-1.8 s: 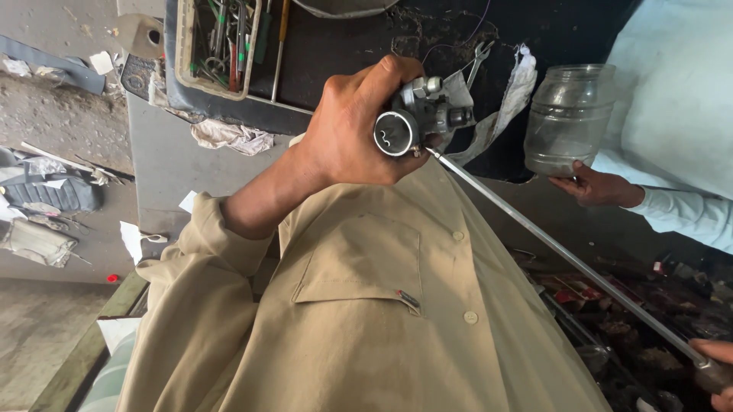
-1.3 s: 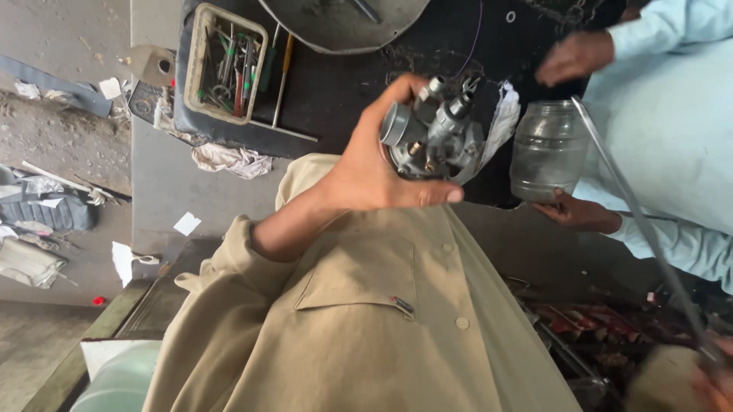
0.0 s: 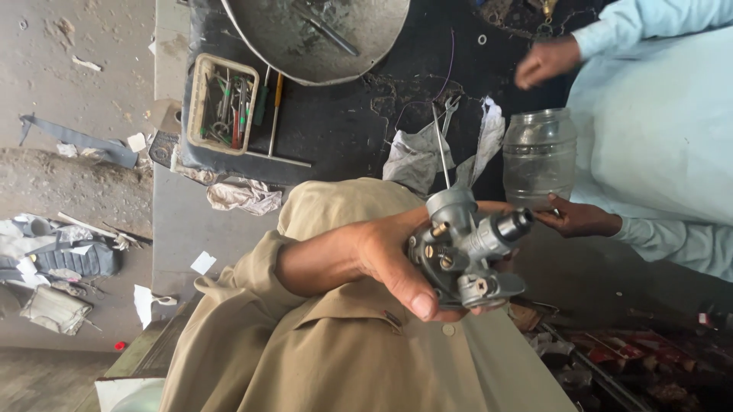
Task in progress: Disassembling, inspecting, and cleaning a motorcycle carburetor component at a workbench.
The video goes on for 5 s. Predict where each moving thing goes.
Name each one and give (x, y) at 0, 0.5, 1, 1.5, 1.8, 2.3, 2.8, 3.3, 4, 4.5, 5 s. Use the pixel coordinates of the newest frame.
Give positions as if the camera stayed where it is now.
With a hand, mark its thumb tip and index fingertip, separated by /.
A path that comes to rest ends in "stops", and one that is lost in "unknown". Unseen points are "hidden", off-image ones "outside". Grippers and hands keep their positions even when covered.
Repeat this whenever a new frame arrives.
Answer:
grey metal carburetor: (467, 252) (487, 317) (489, 294) (409, 202) (400, 196) (398, 195) (401, 194) (410, 192) (452, 165) (447, 172) (440, 153)
long screwdriver with orange handle: (444, 166) (441, 176) (440, 175) (497, 253) (571, 274) (568, 268) (569, 266) (559, 268) (454, 207) (477, 186) (461, 161)
left hand: (424, 306)/(523, 221) (435, 383)/(510, 317) (463, 359)/(508, 266) (424, 244)/(419, 176) (416, 226)/(407, 158) (411, 224)/(402, 159) (413, 223)/(402, 159) (411, 219)/(407, 151) (466, 223)/(458, 117) (470, 229)/(456, 117) (450, 172)/(436, 100)
right hand: (493, 238)/(484, 234) (523, 245)/(508, 239) (516, 227)/(495, 222) (578, 270)/(545, 251) (619, 293)/(647, 297) (627, 294)/(660, 286) (625, 293)/(661, 288) (612, 292)/(648, 287) (452, 224)/(439, 223) (467, 221)/(455, 226) (492, 228)/(482, 226)

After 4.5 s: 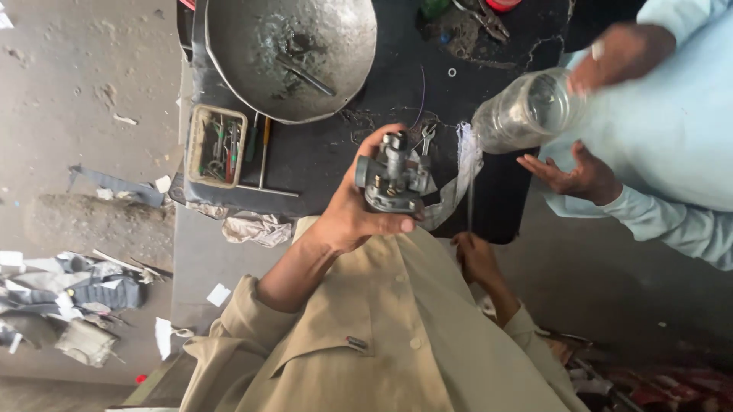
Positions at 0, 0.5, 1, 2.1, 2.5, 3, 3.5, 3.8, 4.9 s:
grey metal carburetor: (391, 177) (388, 161) (348, 159) (395, 197) (375, 189) (346, 191) (365, 200) (369, 202) (374, 190)
long screwdriver with orange handle: (471, 200) (449, 176) (466, 185) (522, 188) (530, 212) (458, 185) (510, 201) (488, 199) (467, 204)
left hand: (412, 230)/(400, 127) (391, 177)/(386, 114) (361, 173)/(347, 136) (389, 164)/(400, 158) (367, 159)/(372, 150) (334, 154)/(343, 144) (355, 163)/(363, 157) (361, 165)/(364, 155) (365, 155)/(367, 146)
right hand: (462, 236)/(451, 242) (483, 242)/(474, 240) (528, 252)/(518, 242) (490, 176)/(462, 199) (560, 198)/(502, 213) (464, 188)/(460, 182) (469, 200)/(472, 189) (459, 201)/(461, 195) (444, 195)/(451, 189)

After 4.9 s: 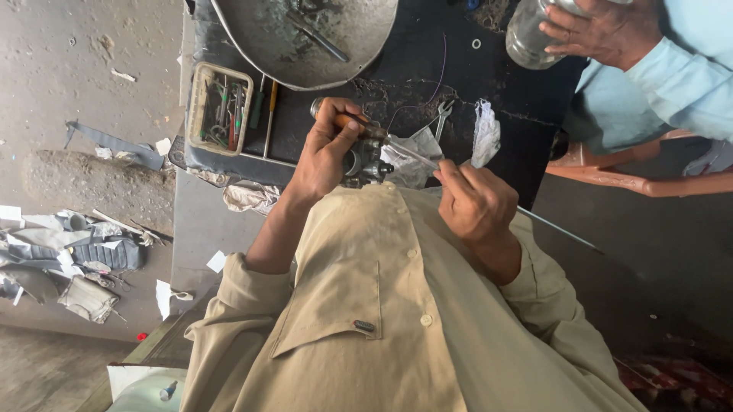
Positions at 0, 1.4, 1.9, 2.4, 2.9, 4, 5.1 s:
grey metal carburetor: (364, 160) (346, 148) (334, 116) (332, 118) (332, 119) (332, 103) (345, 101)
long screwdriver with orange handle: (460, 176) (470, 74) (430, 201) (427, 191) (430, 187) (434, 183) (441, 193)
left hand: (355, 123)/(358, 112) (315, 123)/(349, 112) (311, 90)/(339, 92) (314, 97)/(337, 94) (316, 97)/(337, 94) (327, 89)/(330, 82) (311, 79)/(350, 84)
right hand: (437, 167)/(443, 161) (468, 153)/(472, 139) (487, 272)/(486, 241) (488, 266)/(492, 237) (493, 264)/(495, 232) (487, 258)/(493, 230) (502, 250)/(505, 228)

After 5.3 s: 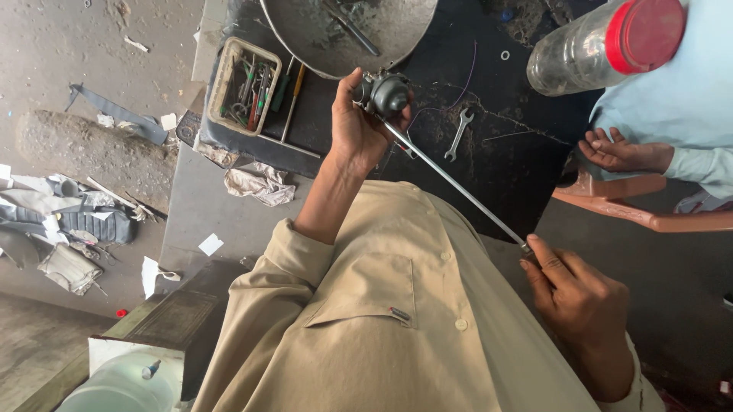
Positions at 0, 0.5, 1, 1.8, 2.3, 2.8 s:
grey metal carburetor: (385, 95) (385, 98) (385, 98) (371, 96) (375, 73) (360, 104)
long screwdriver with orange handle: (470, 197) (475, 197) (477, 197) (458, 205) (471, 203) (510, 186)
left hand: (357, 70)/(391, 79) (359, 73)/(386, 80) (359, 75)/(387, 80) (352, 82)/(371, 80) (351, 73)/(380, 47) (378, 133)/(364, 90)
right hand: (525, 261)/(532, 238) (545, 252)/(535, 239) (554, 251)/(538, 236) (516, 260)/(495, 232) (522, 271)/(524, 236) (534, 275)/(546, 244)

